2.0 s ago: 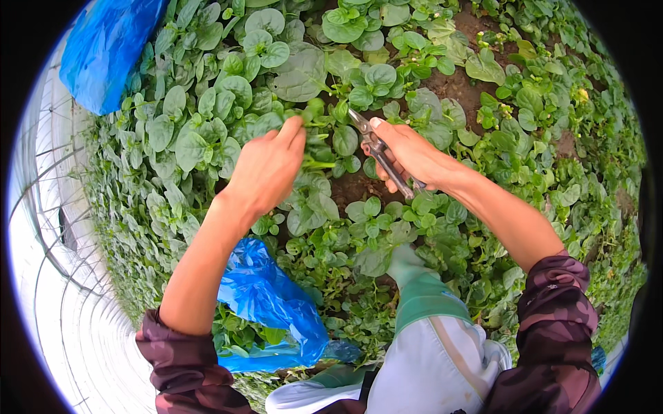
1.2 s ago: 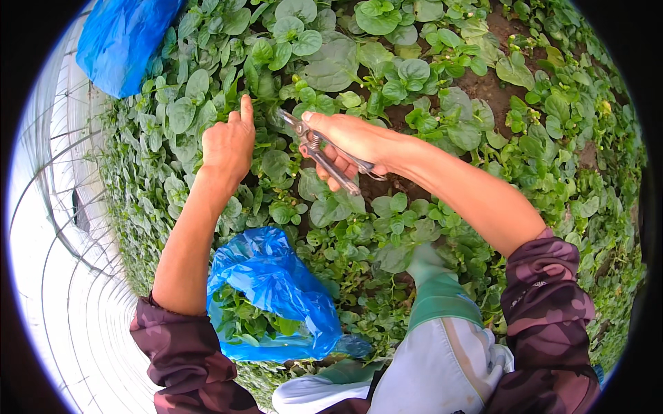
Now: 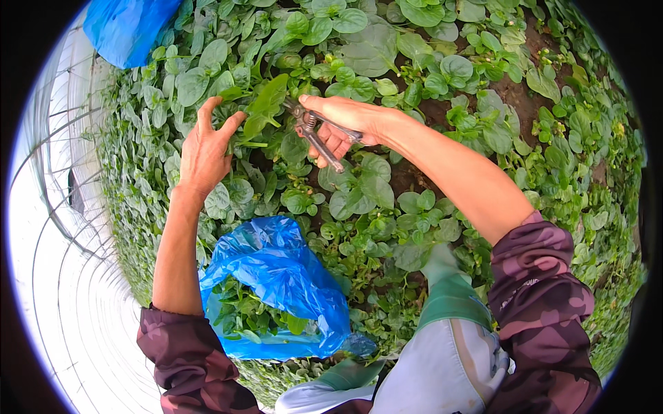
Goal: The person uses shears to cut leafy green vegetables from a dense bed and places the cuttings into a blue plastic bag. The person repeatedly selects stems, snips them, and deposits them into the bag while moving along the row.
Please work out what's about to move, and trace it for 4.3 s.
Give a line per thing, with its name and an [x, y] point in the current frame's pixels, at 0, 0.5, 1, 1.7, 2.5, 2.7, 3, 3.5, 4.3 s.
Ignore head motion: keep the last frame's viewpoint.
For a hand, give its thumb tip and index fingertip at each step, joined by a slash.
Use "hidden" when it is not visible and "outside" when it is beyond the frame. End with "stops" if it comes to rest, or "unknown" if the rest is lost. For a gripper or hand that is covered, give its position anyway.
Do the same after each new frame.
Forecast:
metal pruning shears: [310, 123] [319, 124] [325, 123] [297, 109] [335, 76] [338, 79] [340, 77] [357, 59] [363, 52]
bunch of leafy greens: [249, 119] [247, 136] [250, 125] [235, 110] [253, 52] [261, 43] [259, 42] [272, 31] [257, 26]
left hand: [219, 150]/[240, 115] [225, 154]/[250, 135] [222, 153]/[251, 109] [242, 129]/[253, 91] [266, 89]/[282, 38] [265, 69]/[293, 12] [262, 66]/[284, 37] [279, 57]/[300, 35] [250, 56]/[295, 22]
right hand: [305, 97]/[306, 135] [313, 97]/[311, 140] [312, 93]/[311, 133] [300, 85]/[281, 119] [328, 42]/[332, 86] [336, 45]/[332, 87] [336, 46]/[329, 83] [367, 31]/[339, 62] [374, 32]/[341, 58]

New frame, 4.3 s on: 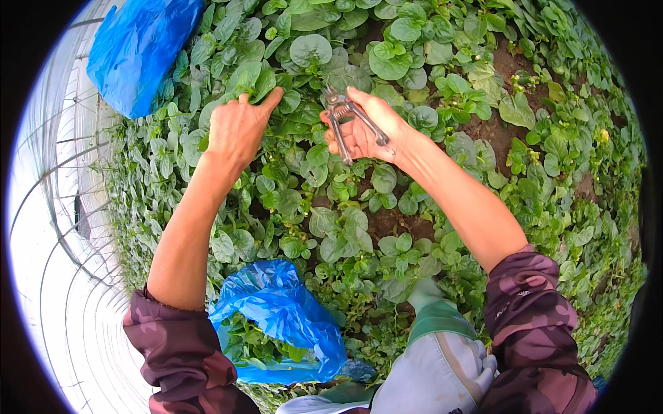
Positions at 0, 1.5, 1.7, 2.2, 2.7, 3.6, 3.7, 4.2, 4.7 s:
metal pruning shears: [341, 111] [356, 134] [375, 164] [353, 233] [335, 240] [278, 205] [277, 202] [281, 208] [286, 224]
bunch of leafy greens: [247, 91] [249, 109] [171, 196] [248, 340] [248, 318] hidden hidden hidden hidden
small bunch of broad-leaved greens: hidden hidden hidden hidden hidden [251, 157] [248, 158] [233, 172] [254, 206]
left hand: [243, 120]/[279, 85] [236, 141]/[259, 97] [185, 229]/[153, 186] [248, 350]/[239, 336] [257, 320]/[229, 309] [259, 176]/[244, 160] [253, 173]/[244, 163] [218, 172]/[220, 170] [262, 225]/[251, 210]
right hand: [350, 89]/[323, 118] [365, 111]/[343, 143] [381, 139]/[358, 167] [355, 212]/[341, 240] [337, 222]/[330, 247] [274, 183]/[273, 210] [273, 181]/[272, 207] [277, 187]/[275, 216] [275, 204]/[289, 229]

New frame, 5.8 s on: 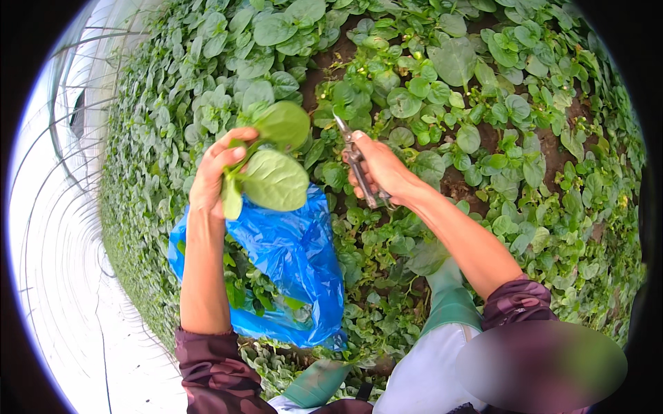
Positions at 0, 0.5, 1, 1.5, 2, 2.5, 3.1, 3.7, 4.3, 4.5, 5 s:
metal pruning shears: [355, 157] [357, 175] [328, 176] [316, 168] [309, 161] [307, 164] [323, 108] [297, 112] [302, 124] [295, 125] [306, 132]
small bunch of broad-leaved greens: [265, 160] [248, 284] stops
bunch of leafy green shoots: hidden hidden [262, 130] [259, 128] [255, 125] [252, 130] [263, 97] [245, 99] [231, 119] [242, 121] [238, 129]
left hand: [241, 151]/[251, 132] [216, 242]/[209, 221] [275, 166]/[270, 149] [259, 151]/[263, 140] [253, 151]/[257, 141] [254, 146]/[259, 137] [269, 103]/[297, 69] [248, 105]/[255, 93] [239, 143]/[242, 124] [254, 132]/[258, 118] [244, 155]/[250, 144]
right hand: [358, 131]/[349, 161] [361, 148]/[348, 180] [323, 149]/[325, 184] [312, 142]/[311, 180] [306, 137]/[300, 172] [304, 139]/[300, 174] [330, 87]/[315, 119] [294, 87]/[292, 120] [298, 101]/[303, 134] [288, 100]/[295, 132] [298, 109]/[305, 140]

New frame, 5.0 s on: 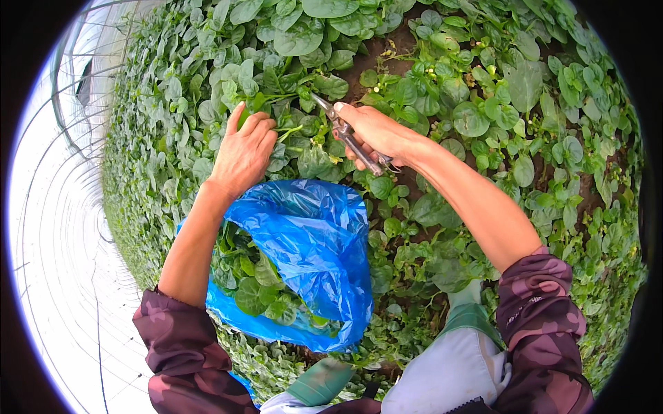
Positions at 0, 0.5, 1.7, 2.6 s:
metal pruning shears: [344, 129] [314, 123] [280, 125] [295, 122]
bunch of leafy green shoots: [259, 116] [255, 95] [219, 109] [196, 145]
left hand: [265, 148]/[273, 135] [264, 120]/[262, 97] [235, 135]/[238, 121] [190, 167]/[189, 144]
right hand: [339, 101]/[342, 138] [305, 96]/[311, 130] [269, 102]/[279, 134] [289, 97]/[289, 133]

